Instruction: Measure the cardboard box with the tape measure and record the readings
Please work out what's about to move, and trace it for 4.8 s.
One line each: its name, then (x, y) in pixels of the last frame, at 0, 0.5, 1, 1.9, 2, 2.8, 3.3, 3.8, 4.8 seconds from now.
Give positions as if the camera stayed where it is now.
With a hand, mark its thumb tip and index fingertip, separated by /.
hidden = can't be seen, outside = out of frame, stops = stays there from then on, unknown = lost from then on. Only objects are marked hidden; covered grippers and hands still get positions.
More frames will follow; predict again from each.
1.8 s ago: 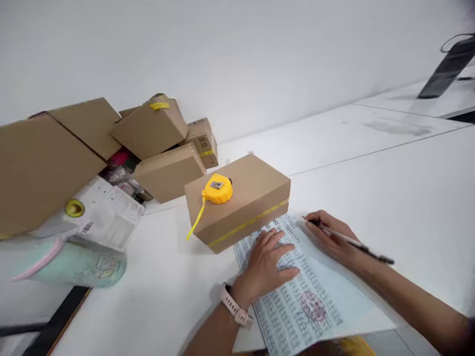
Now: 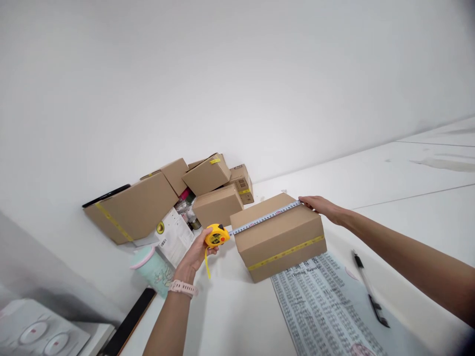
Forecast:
yellow tape measure: (217, 236) (222, 235) (241, 278) (317, 267) (316, 266) (231, 257) (294, 299) (299, 297) (317, 345)
cardboard box with yellow tape stripe: (278, 235) (278, 235) (278, 235) (278, 235) (278, 235) (281, 229) (277, 216) (277, 215) (276, 231)
left hand: (213, 229)/(219, 233) (217, 227)/(225, 231) (239, 279)/(247, 255) (298, 249)/(309, 250) (298, 246)/(309, 249) (236, 251)/(232, 243) (310, 309)/(291, 274) (309, 299)/(296, 277) outside/(310, 310)
right hand: (297, 198)/(302, 208) (295, 200)/(295, 212) (288, 185)/(295, 195) (258, 203)/(267, 204) (257, 203)/(267, 204) (294, 199)/(297, 198) (283, 186)/(276, 189) (284, 191)/(264, 189) (278, 211)/(273, 197)

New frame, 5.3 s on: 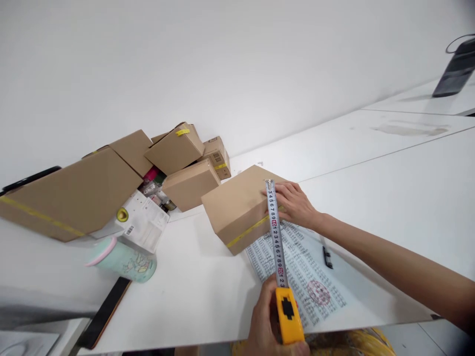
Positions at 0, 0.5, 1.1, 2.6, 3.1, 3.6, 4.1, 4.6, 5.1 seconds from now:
yellow tape measure: (289, 316) (327, 329) (263, 265) (252, 263) stops
black and white pen: (327, 254) (327, 254) (326, 245) (324, 214) stops
left hand: (312, 349)/(290, 282) (327, 337)/(295, 281) (264, 271)/(253, 240) (342, 292)/(316, 247) (346, 295)/(317, 248) (343, 292)/(317, 247) stops
right hand: (269, 209)/(263, 196) (357, 185)/(337, 199) (315, 223)/(315, 217) (299, 223)/(310, 230) stops

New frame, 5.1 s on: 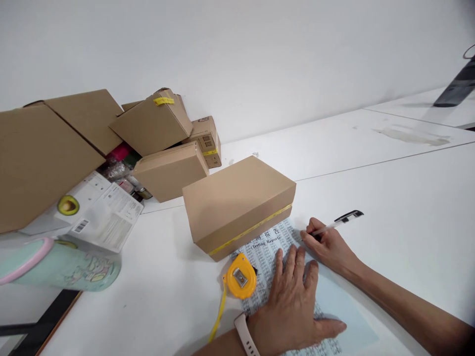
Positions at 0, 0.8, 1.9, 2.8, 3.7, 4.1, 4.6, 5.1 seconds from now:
yellow tape measure: (240, 277) (240, 277) (240, 277) (240, 277) (236, 277) (249, 276) (252, 281) (146, 227)
black and white pen: (332, 224) (332, 225) (333, 223) (333, 224) (329, 252) (329, 267) stops
right hand: (300, 233)/(311, 239) (301, 232)/(311, 239) (302, 233)/(311, 239) (303, 232)/(313, 238) (331, 227)/(311, 221) (334, 229)/(319, 220) (302, 239)/(303, 255) (270, 158)/(275, 167)

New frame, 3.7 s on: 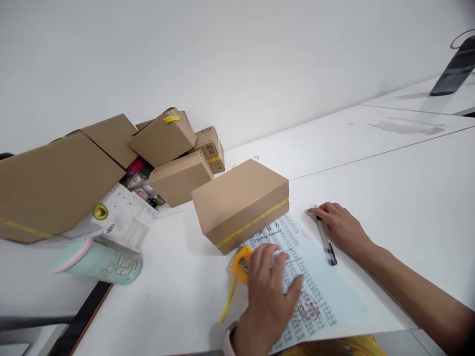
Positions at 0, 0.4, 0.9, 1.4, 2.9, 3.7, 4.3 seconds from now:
yellow tape measure: (242, 264) (254, 263) (252, 258) (165, 225) (285, 269) (294, 242) (202, 262)
black and white pen: (326, 240) (324, 252) stops
left hand: (297, 275)/(288, 257) (268, 277)/(248, 247) (267, 289)/(244, 236) (158, 221)/(166, 218) (279, 279)/(281, 263) (283, 228)/(284, 229) (191, 266)/(190, 250)
right hand: (327, 218)/(310, 213) (323, 216)/(312, 210) (285, 219)/(291, 235) (266, 160)/(271, 167) (225, 165)/(237, 170) (223, 173)/(227, 176) (275, 178)/(264, 175)

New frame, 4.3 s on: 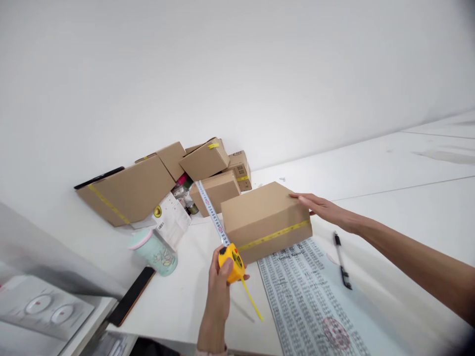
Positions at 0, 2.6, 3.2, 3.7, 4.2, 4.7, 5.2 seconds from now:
yellow tape measure: (232, 263) (225, 310) (245, 275) (322, 342) (285, 261) (277, 259) (277, 259)
cardboard box with yellow tape stripe: (267, 222) (273, 243) (271, 217) (270, 213) stops
black and white pen: (342, 261) (342, 261) (342, 261) (342, 261) (344, 264) (396, 240) (353, 232)
left hand: (230, 255)/(226, 247) (225, 308)/(218, 277) (260, 271)/(243, 254) outside/(312, 297) (288, 269)/(287, 243) (342, 298)/(325, 260) (345, 299)/(328, 262)
right hand: (301, 196)/(290, 194) (300, 214)/(305, 182) (310, 207)/(304, 193) (385, 231)/(372, 213) (334, 244)/(337, 240) (355, 233)/(354, 240) (324, 240)/(330, 244)

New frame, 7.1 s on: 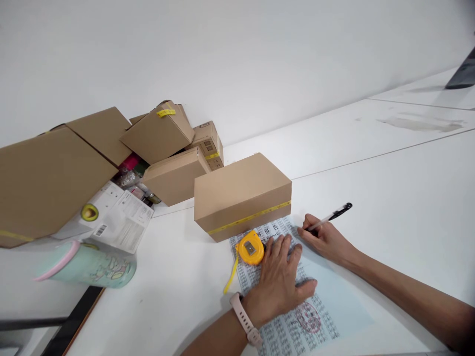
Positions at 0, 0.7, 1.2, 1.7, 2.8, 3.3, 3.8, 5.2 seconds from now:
yellow tape measure: (250, 248) (250, 248) (250, 248) (250, 248) (250, 248) (250, 248) (250, 248) (262, 256)
black and white pen: (327, 218) (326, 218) (326, 218) (328, 217) (328, 216) (328, 215) (328, 215) (327, 263)
right hand: (295, 230)/(309, 236) (297, 230)/(308, 235) (298, 231)/(308, 235) (299, 229)/(309, 234) (299, 229)/(310, 234) (301, 229)/(310, 233) (301, 229)/(310, 233) (299, 231)/(283, 245)

